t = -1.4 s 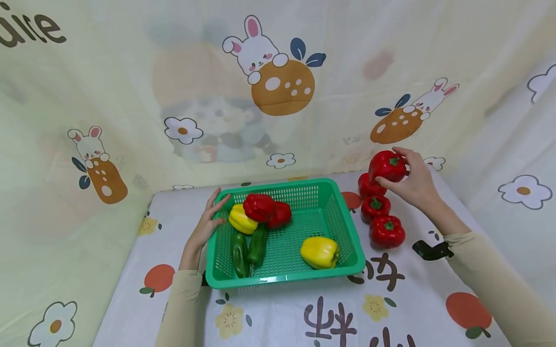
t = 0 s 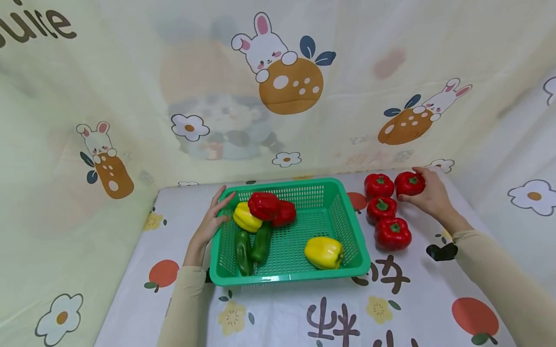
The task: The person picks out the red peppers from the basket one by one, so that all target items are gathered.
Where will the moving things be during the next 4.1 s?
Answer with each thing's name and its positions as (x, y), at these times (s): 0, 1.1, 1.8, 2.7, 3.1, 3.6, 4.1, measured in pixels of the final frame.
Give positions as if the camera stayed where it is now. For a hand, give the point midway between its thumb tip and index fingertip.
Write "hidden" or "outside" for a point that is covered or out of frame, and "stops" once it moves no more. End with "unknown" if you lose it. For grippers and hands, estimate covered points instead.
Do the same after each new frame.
right hand: (411, 181) (409, 187) (413, 183) (360, 178) (327, 185) (294, 198) (279, 205)

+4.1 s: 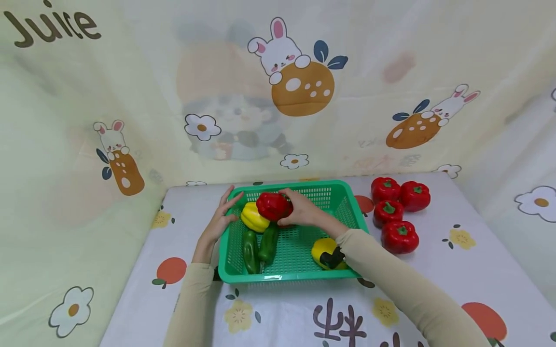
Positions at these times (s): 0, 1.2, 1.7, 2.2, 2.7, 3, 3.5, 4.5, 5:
red bell pepper: (272, 205) (276, 205) (283, 206) (302, 204) (327, 200) (347, 197) (395, 191) (434, 208) (427, 214)
right hand: (287, 206) (284, 202) (289, 198) (308, 198) (333, 193) (353, 188) (402, 181) (435, 202) (428, 207)

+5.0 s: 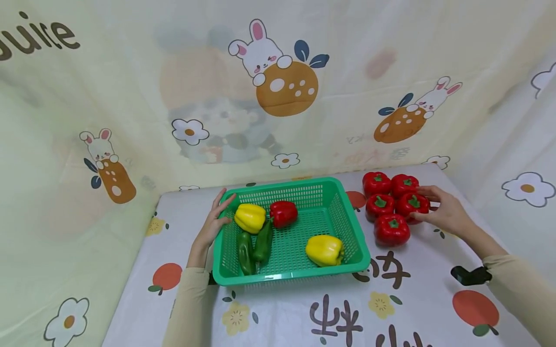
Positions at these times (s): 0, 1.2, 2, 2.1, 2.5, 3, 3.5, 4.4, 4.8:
right hand: (417, 200) (420, 197) (368, 191) (360, 190) (325, 196) (297, 202) (284, 208) (285, 214) (292, 212)

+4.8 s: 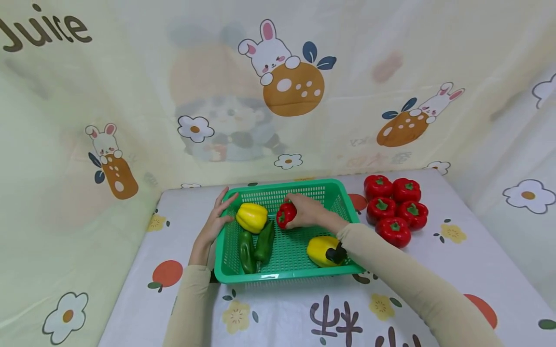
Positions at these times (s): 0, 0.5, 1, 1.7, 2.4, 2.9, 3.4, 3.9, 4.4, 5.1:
red bell pepper: (287, 215) (294, 215) (301, 210) (336, 200) (391, 202) (420, 210) (437, 222) (435, 234) (431, 239) (427, 241)
right hand: (294, 212) (301, 211) (308, 206) (345, 194) (402, 198) (430, 207) (447, 218) (446, 229) (442, 233) (437, 236)

